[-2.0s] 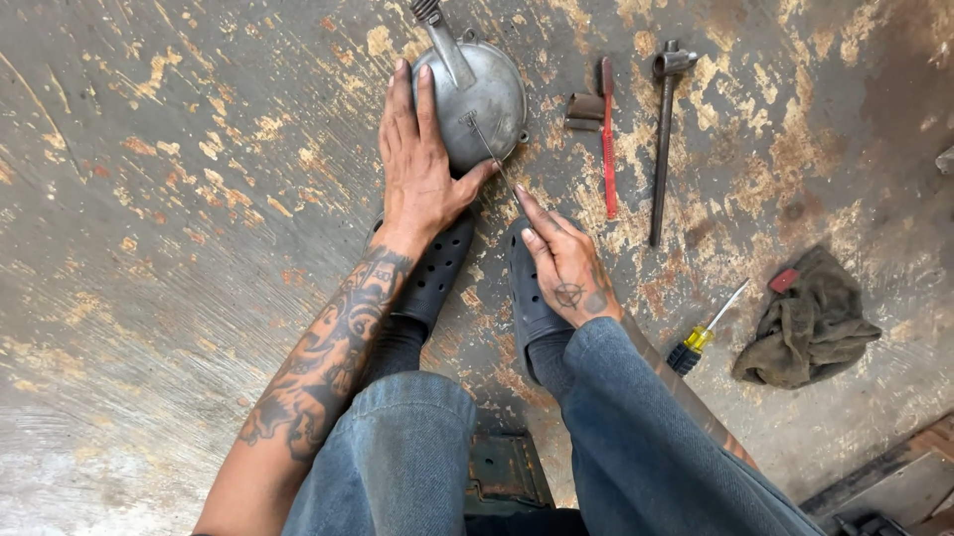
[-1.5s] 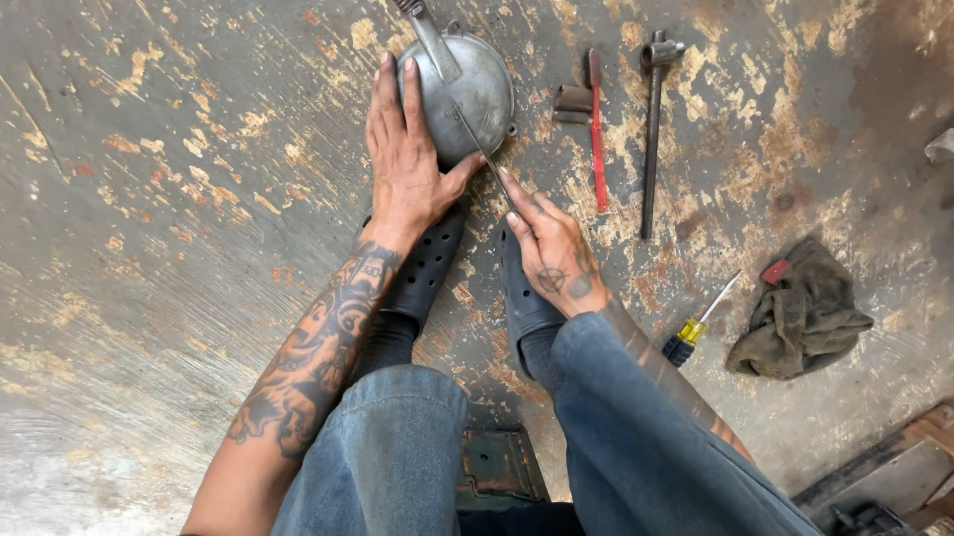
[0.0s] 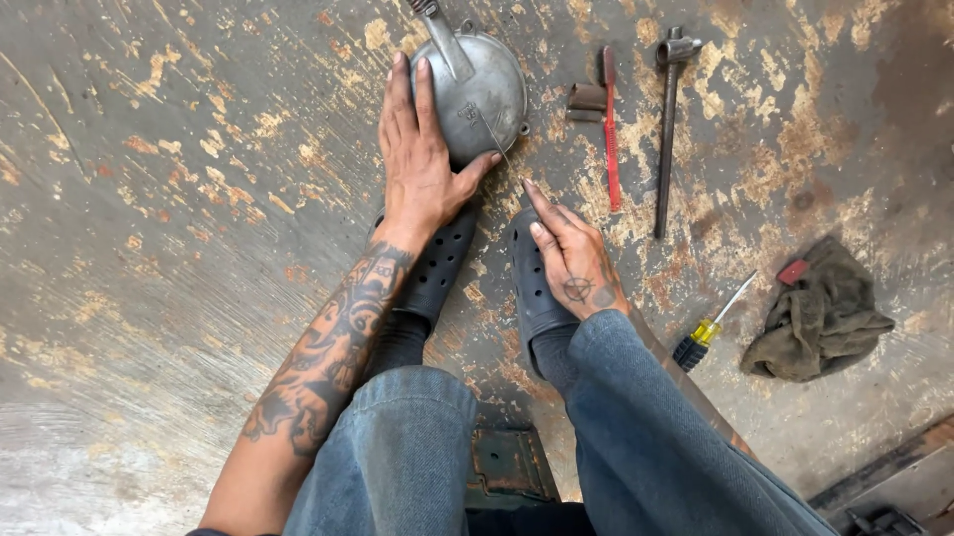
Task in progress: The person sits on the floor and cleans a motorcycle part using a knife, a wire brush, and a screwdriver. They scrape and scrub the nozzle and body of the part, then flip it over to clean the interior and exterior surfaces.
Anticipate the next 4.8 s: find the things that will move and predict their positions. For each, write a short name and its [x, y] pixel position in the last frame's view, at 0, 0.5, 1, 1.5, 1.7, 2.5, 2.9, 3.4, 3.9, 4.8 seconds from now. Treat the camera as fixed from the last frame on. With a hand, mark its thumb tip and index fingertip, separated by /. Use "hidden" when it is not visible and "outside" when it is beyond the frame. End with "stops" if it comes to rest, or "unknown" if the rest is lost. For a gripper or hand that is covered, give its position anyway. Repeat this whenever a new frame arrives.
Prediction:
round silver metal motorcycle part with nozzle: [468, 97] [467, 98] [467, 134] [436, 135] [436, 135] [441, 124] [442, 108] stops
knife with turquoise handle: [523, 179] [522, 172] [641, 190] [738, 224] [740, 209] [724, 179] stops
red-handled wire brush: [611, 130] [611, 130] [611, 130] [611, 130] [611, 130] [594, 106] [604, 93] [500, 145] [505, 148] [584, 115]
left hand: [495, 155]/[421, 66] [493, 156]/[420, 70] [441, 113]/[407, 100] [328, 60]/[320, 85] [318, 97]/[376, 24] [377, 171]/[360, 149] [396, 153]/[366, 132] [403, 150]/[361, 146] [404, 151]/[362, 144] [415, 148]/[339, 85]
right hand: [540, 228]/[527, 183] [535, 220]/[520, 173] [616, 227]/[613, 184] [688, 223]/[699, 186] [690, 222]/[714, 186] [559, 159]/[569, 135] [577, 159]/[560, 128] [523, 204]/[499, 174] [521, 207]/[491, 177] [553, 184]/[540, 140]

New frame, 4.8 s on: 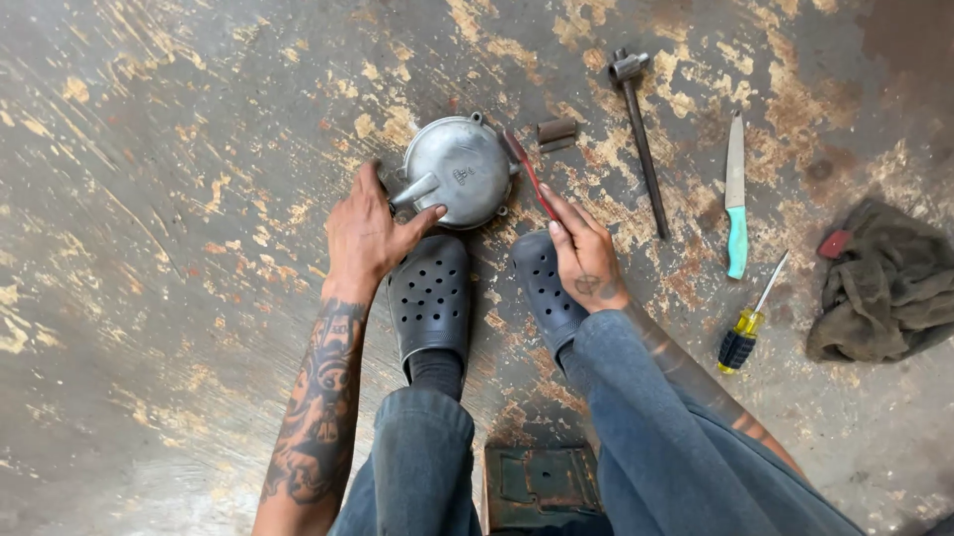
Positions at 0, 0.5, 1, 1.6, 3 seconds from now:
red-handled wire brush: [535, 182] [543, 187] [499, 192] [500, 182] [552, 215]
left hand: [439, 207]/[382, 166] [467, 153]/[435, 123] [425, 160]/[400, 133] [430, 165]/[405, 138] [435, 207]/[399, 153]
right hand: [559, 223]/[542, 188] [557, 230]/[544, 196] [529, 228]/[504, 201] [537, 216]/[513, 192] [564, 241]/[547, 208]

